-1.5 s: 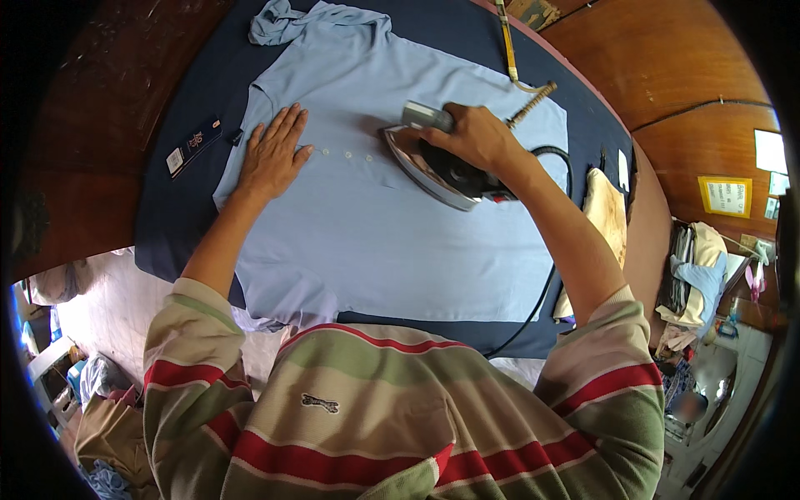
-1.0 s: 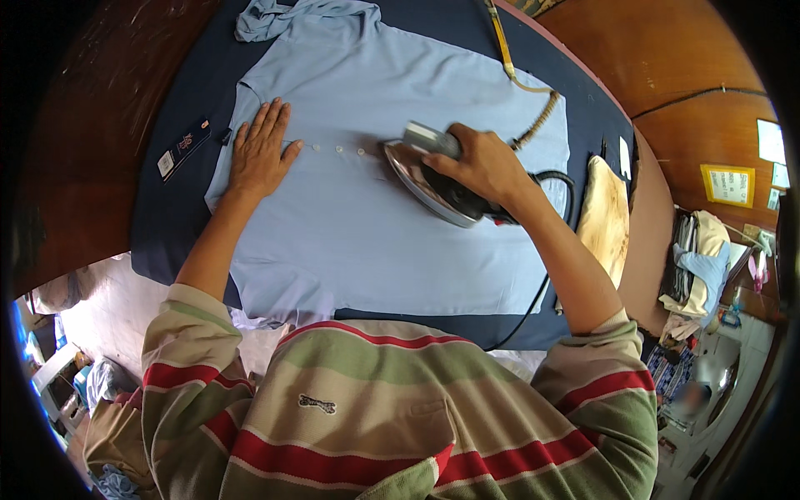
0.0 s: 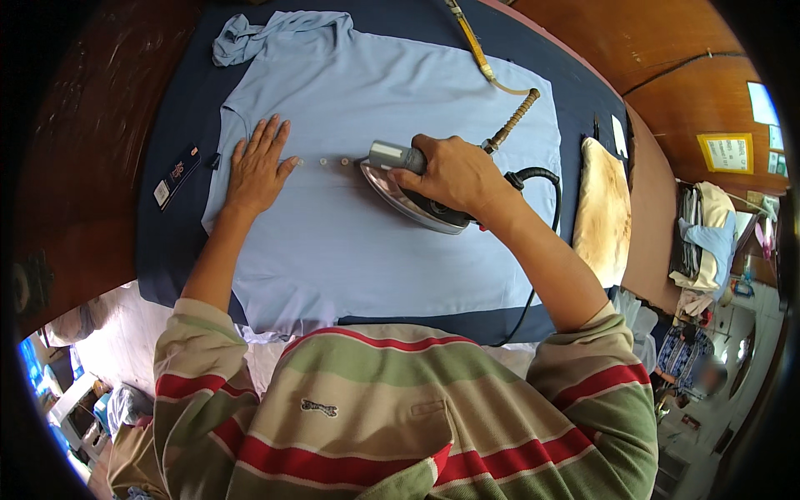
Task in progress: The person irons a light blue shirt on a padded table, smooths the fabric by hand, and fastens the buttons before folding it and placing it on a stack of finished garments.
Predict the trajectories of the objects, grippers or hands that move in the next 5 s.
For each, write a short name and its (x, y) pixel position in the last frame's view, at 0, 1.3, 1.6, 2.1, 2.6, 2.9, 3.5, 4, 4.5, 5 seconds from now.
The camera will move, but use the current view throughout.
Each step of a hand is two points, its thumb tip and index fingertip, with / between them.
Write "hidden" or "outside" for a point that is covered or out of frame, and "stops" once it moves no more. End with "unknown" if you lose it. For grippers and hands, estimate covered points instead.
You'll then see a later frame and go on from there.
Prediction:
steam iron: (419, 187) (273, 223) (298, 227) (334, 230) (426, 190) (337, 120) (292, 96) (265, 118) (286, 117) (257, 151)
left hand: (296, 157)/(287, 123) (230, 221)/(219, 219) (229, 218)/(223, 224) (228, 220)/(219, 226) (218, 216)/(206, 213) (221, 216)/(207, 210) (395, 159)/(397, 151) (404, 157)/(405, 154) (407, 159)/(405, 156) (294, 231)/(295, 219)
right hand: (398, 175)/(426, 162) (239, 196)/(274, 173) (268, 196)/(300, 181) (317, 214)/(343, 192) (418, 163)/(439, 148) (306, 96)/(347, 78) (270, 85)/(286, 63) (256, 116)/(259, 95) (291, 115)/(284, 97) (268, 151)/(255, 133)

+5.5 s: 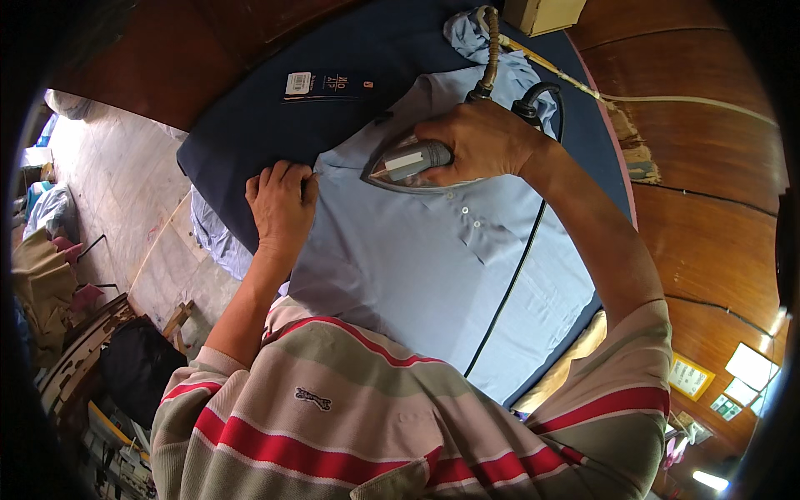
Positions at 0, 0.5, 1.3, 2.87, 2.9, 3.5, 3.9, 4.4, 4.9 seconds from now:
steam iron: (422, 162) (468, 239) (511, 322) (527, 282) (524, 287) (539, 336) (552, 371) (530, 406) (536, 418)
left hand: (315, 179)/(306, 177) (324, 164)/(312, 151) (438, 184)/(454, 154) (428, 170)/(453, 145) (435, 183)/(462, 161) (429, 188)/(456, 152) (430, 179)/(453, 149) (552, 313)/(556, 310) (556, 308)/(554, 304)
right hand: (427, 177)/(422, 146) (478, 253)/(485, 210) (523, 316)/(535, 311) (531, 268)/(538, 262) (527, 272)/(535, 266) (561, 323)/(562, 318) (582, 360)/(572, 368) (548, 401)/(546, 400) (548, 416)/(545, 419)

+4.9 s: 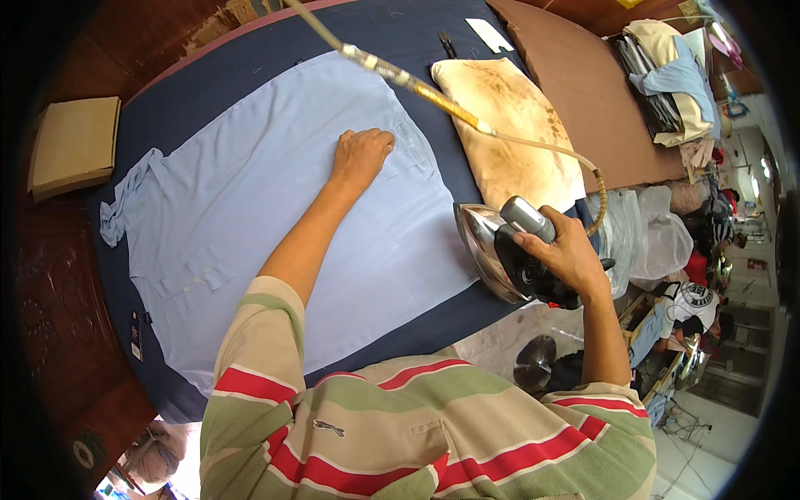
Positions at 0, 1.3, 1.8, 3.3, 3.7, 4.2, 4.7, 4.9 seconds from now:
steam iron: (515, 254) (463, 218) (460, 232) (422, 201) (376, 162) (380, 244) (347, 288) (282, 355)
left hand: (390, 146)/(387, 145) (304, 293)/(298, 273) (352, 188)/(355, 176) (185, 426)/(183, 421) (214, 317)/(189, 303) (278, 336)/(260, 318) (212, 397)/(204, 402) (221, 394)/(222, 399)
right hand: (517, 238)/(537, 231) (462, 173)/(485, 165) (449, 200)/(470, 185) (405, 169)/(432, 154) (335, 148)/(355, 128) (365, 255)/(368, 217) (340, 298)/(334, 261) (266, 367)/(262, 333)

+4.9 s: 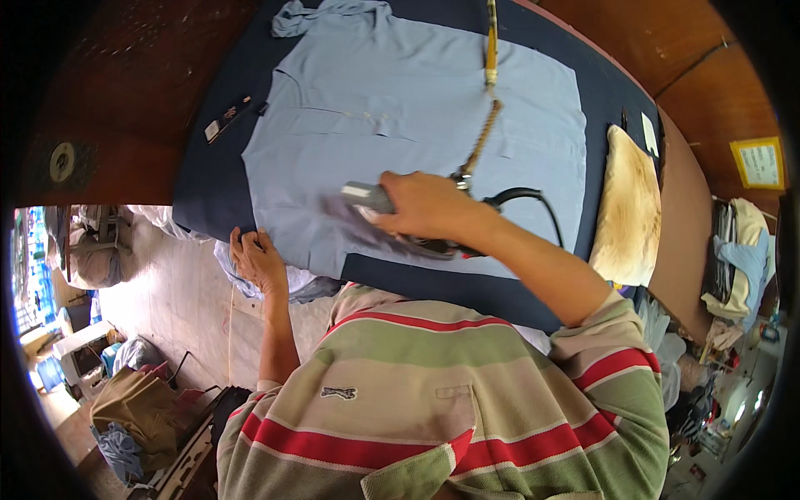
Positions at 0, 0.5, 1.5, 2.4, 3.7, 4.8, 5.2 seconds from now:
steam iron: (400, 222) (493, 218) hidden hidden hidden hidden hidden
light blue shirt: (406, 137) (406, 137) (386, 163) (128, 407) (83, 409) hidden (106, 452)
left hand: (261, 229)/(254, 235) (276, 248)/(264, 246) (345, 270)/(347, 269) (165, 467)/(157, 455) (116, 464)/(115, 465) unknown
right hand: (380, 220)/(393, 194) (498, 213)/(500, 181) (422, 42)/(422, 30) unknown

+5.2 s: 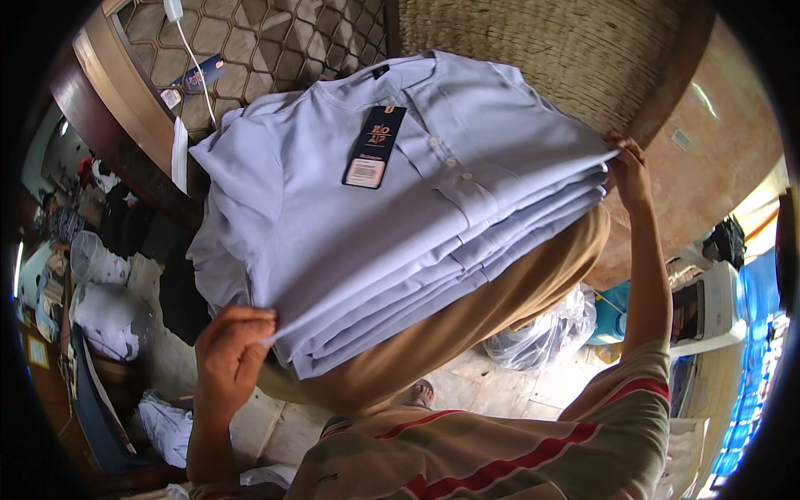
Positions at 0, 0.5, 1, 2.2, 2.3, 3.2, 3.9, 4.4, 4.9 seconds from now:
light blue shirt: (400, 187) (380, 208) (371, 202) (372, 182) (374, 183) hidden hidden hidden hidden
wrinkled light blue shirt: hidden hidden hidden hidden hidden (178, 428) (178, 428) (181, 424) (157, 421)
left hand: (268, 335)/(271, 328) (210, 167)/(205, 154) (195, 205)/(187, 206) (218, 253)/(218, 237) (216, 254)/(218, 239) (271, 468)/(276, 468) (205, 436)/(209, 439) (184, 452)/(184, 458) (150, 425)/(151, 428)
right hand: (617, 147)/(614, 144) (484, 55)/(479, 53) (495, 39)/(488, 26) (484, 72)/(488, 58) (498, 76)/(500, 65) (288, 387)/(295, 379) (184, 365)/(188, 363) (175, 321)/(181, 318) (140, 365)/(143, 366)

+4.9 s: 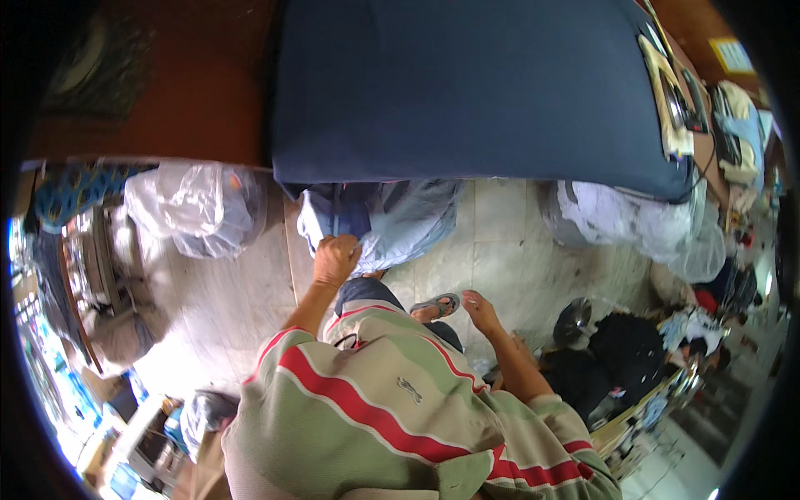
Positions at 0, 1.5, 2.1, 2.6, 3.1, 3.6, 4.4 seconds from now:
wrinkled light blue shirt: (381, 225) (613, 150) (530, 68) (533, 66) (536, 84) outside (519, 65)
right hand: (463, 302)/(464, 292) (617, 146)/(593, 123) (620, 141)/(627, 122) (622, 68)/(618, 61) (598, 41)/(593, 35) (668, 17)/(673, 14) (571, 115)/(569, 107)

